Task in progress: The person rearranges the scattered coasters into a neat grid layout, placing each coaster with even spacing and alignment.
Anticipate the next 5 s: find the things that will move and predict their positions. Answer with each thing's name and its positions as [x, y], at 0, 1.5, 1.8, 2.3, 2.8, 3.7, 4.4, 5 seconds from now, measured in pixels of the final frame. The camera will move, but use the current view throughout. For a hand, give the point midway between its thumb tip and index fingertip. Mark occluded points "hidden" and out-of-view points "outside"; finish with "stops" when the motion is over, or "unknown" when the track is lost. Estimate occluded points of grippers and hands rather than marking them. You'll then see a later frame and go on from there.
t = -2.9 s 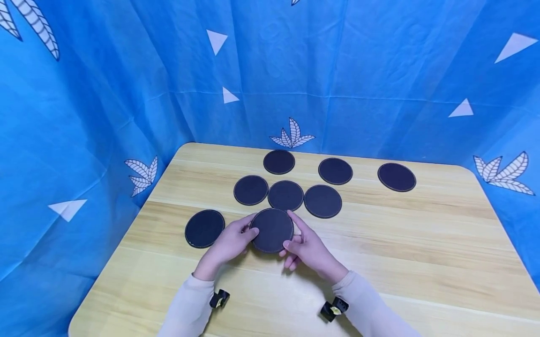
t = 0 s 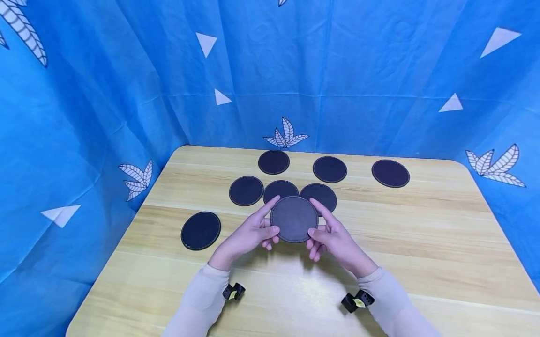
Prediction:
round black coaster: [294, 219] [304, 219] [306, 219] [310, 218] [316, 216] [326, 212] [333, 207] [337, 204]
left hand: [276, 212] [287, 210] [289, 210] [292, 210] [299, 207] [309, 204] [316, 199] [321, 196]
right hand: [306, 215] [318, 214] [320, 214] [324, 213] [330, 211] [340, 207] [347, 203] [351, 199]

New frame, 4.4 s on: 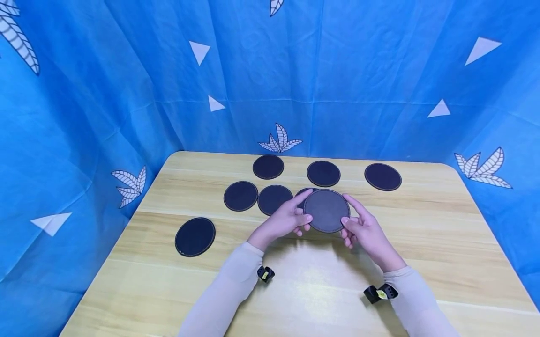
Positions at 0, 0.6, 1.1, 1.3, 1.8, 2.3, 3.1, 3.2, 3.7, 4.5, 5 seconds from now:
round black coaster: [327, 211] [330, 207] [337, 204] [340, 202] [346, 201] [352, 201] [357, 203] [356, 203] [353, 205] stops
left hand: [310, 203] [315, 200] [321, 196] [325, 195] [332, 194] [337, 197] [341, 202] stops
right hand: [340, 206] [344, 203] [351, 200] [353, 200] [360, 199] [366, 200] [371, 202] [370, 202] [366, 201] [363, 204] [362, 204]

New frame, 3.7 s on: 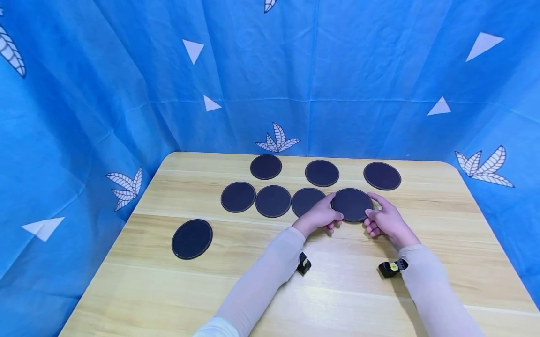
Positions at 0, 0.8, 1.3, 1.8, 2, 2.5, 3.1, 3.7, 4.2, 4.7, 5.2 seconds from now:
left hand: [337, 205] [336, 204] [336, 204] [336, 203] [337, 203] [327, 202] [308, 217] [267, 228] [228, 232] [188, 228] [177, 234]
right hand: [365, 202] [362, 204] [361, 204] [361, 204] [361, 204] [358, 204] [319, 220] [287, 233] [259, 242] [241, 246] [223, 247]

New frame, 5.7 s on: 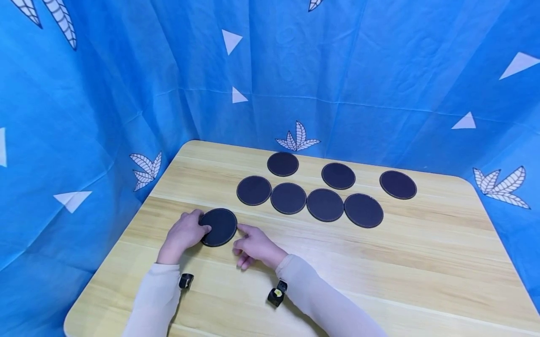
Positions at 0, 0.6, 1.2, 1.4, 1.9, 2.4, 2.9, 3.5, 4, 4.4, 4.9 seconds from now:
round black coaster: [217, 227] [222, 228] [233, 226] [237, 226] [242, 223] stops
left hand: [201, 221] [206, 223] [215, 221] [220, 222] [228, 221] [227, 220] [227, 220] [227, 215] [248, 197] [263, 174] [272, 158]
right hand: [231, 236] [234, 232] [244, 226] [249, 225] [255, 221] [255, 220] [255, 220] [256, 220] [269, 209] [286, 186] [296, 165]

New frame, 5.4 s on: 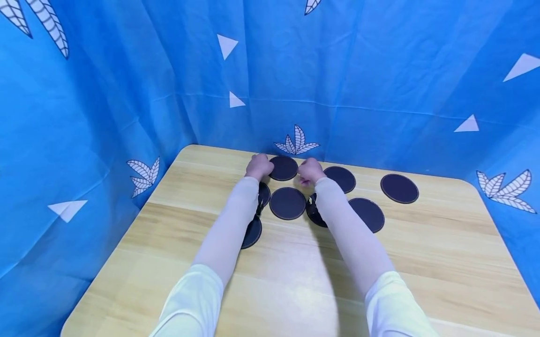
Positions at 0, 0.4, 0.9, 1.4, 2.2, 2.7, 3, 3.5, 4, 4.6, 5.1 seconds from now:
round black coaster: [283, 168] [284, 168] [286, 165] [287, 162] [287, 164] [289, 165] [288, 167] [286, 173] [286, 181] [285, 195] [284, 205]
left hand: [266, 167] [266, 165] [267, 164] [272, 158] [271, 159] [271, 159] [272, 162] [270, 167] [270, 175] [268, 189] [268, 198]
right hand: [298, 172] [294, 169] [296, 164] [297, 160] [296, 161] [297, 162] [298, 165] [296, 171] [296, 180] [296, 193] [294, 203]

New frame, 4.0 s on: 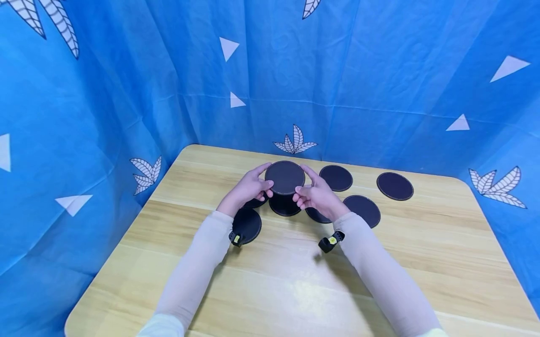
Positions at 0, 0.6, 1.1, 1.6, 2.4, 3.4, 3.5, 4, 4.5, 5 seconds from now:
round black coaster: [285, 178] [284, 191] [283, 200] [281, 214] [281, 230] [281, 236] stops
left hand: [269, 173] [268, 185] [267, 195] [266, 208] [267, 223] [269, 228] [268, 227] [268, 225] [269, 223] [283, 213]
right hand: [295, 177] [294, 190] [293, 199] [293, 214] [293, 230] [293, 233] [292, 233] [292, 233] [291, 232] [296, 224]

